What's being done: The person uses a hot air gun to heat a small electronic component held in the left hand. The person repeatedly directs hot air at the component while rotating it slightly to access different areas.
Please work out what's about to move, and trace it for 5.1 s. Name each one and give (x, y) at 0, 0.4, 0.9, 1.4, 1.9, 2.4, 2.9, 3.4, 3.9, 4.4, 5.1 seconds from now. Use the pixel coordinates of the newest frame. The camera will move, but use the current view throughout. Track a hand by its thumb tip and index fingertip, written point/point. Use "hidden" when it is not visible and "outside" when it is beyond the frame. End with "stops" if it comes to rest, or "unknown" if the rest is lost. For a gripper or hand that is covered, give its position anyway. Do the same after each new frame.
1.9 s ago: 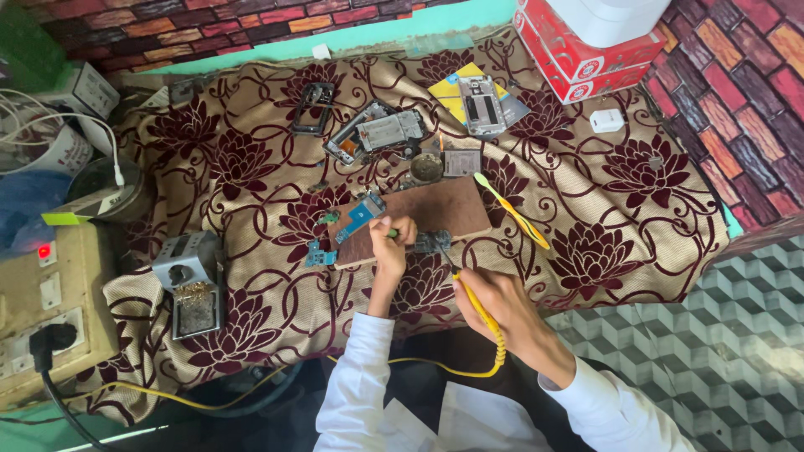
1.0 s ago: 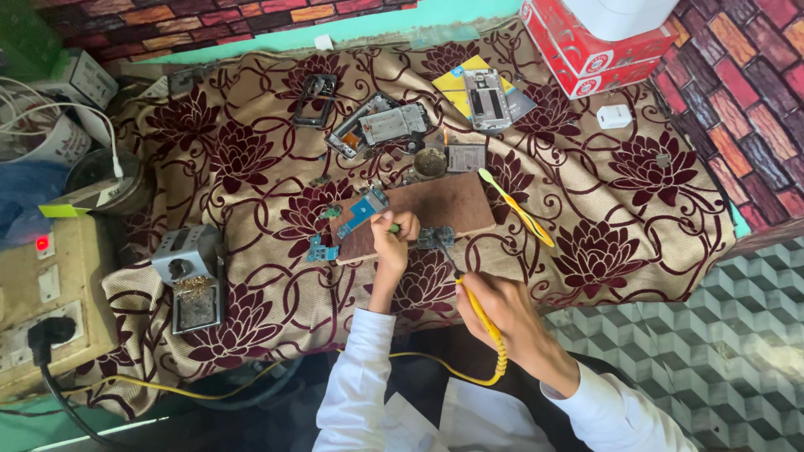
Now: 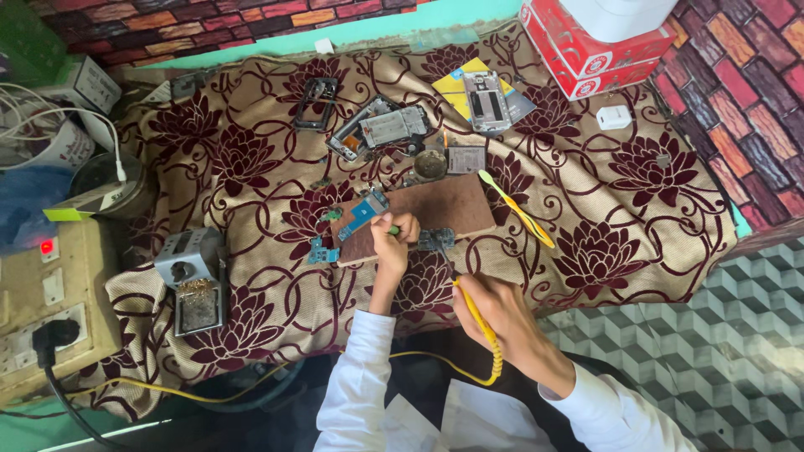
yellow soldering iron: (470, 304) (496, 272) (510, 240) (510, 233) (503, 235) (504, 229) (503, 228) (501, 229) (502, 231) (484, 172) (473, 177)
right hand: (457, 295)/(469, 300) (478, 269)/(481, 263) (492, 244)/(489, 232) (495, 223)/(500, 233) (486, 227)/(495, 237) (486, 221)/(499, 238) (487, 218)/(498, 234) (483, 220)/(494, 232) (485, 223)/(496, 235) (466, 164)/(472, 168) (454, 169)/(466, 174)

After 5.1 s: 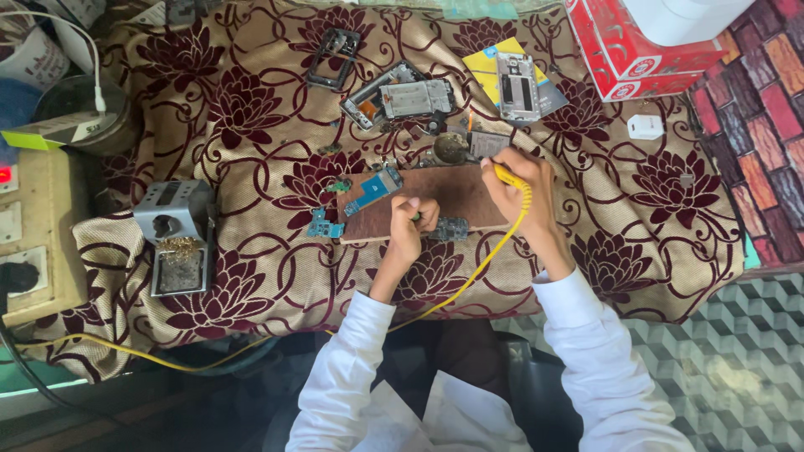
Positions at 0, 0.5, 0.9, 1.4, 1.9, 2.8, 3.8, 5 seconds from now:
yellow soldering iron: (504, 173) (547, 194) (535, 236) (529, 237) (517, 224) (520, 206) (516, 207) (537, 241)
right hand: (485, 161)/(497, 168) (532, 182)/(532, 193) (514, 229)/(517, 234) (509, 229)/(514, 238) (499, 215)/(515, 233) (499, 205)/(513, 223) (492, 207)/(511, 219) (518, 235)/(525, 247)

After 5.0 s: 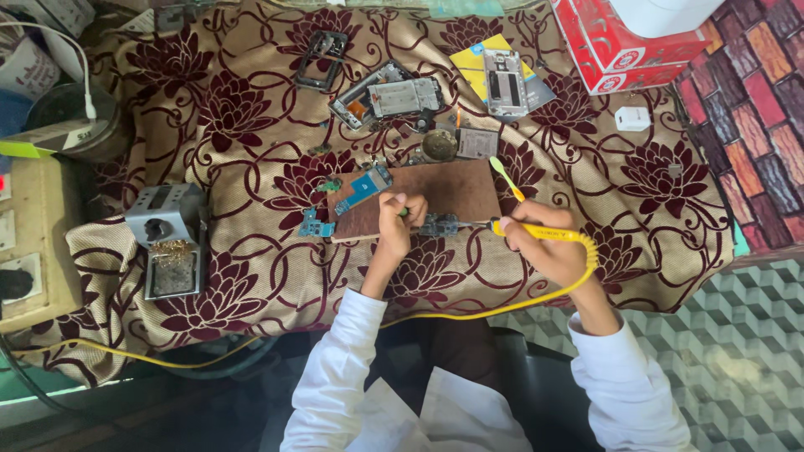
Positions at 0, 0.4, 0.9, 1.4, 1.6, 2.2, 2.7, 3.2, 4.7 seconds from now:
yellow soldering iron: (525, 231) (503, 266) (477, 293) (478, 301) (478, 298) (510, 266) (515, 260) (512, 264) (519, 257)
right hand: (506, 225)/(513, 238) (483, 251)/(499, 269) (462, 279)/(470, 285) (463, 294)/(466, 288) (462, 292)/(468, 286) (489, 256)/(502, 264) (496, 253)/(507, 261) (492, 259)/(505, 266) (498, 249)/(505, 255)

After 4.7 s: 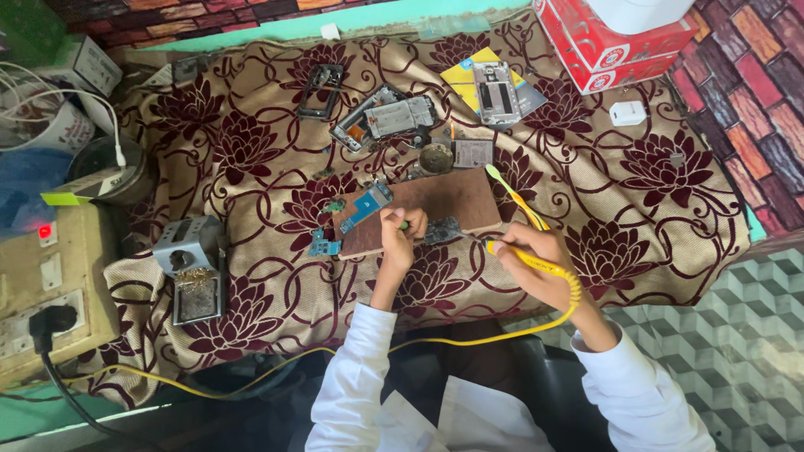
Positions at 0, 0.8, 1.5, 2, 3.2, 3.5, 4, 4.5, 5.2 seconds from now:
right hand: (496, 249)/(503, 255) (492, 253)/(503, 260) (494, 256)/(504, 261) (493, 254)/(503, 263) (494, 251)/(503, 262) (493, 252)/(499, 264) (486, 267)/(495, 269) (492, 255)/(503, 263) (493, 250)/(505, 263)

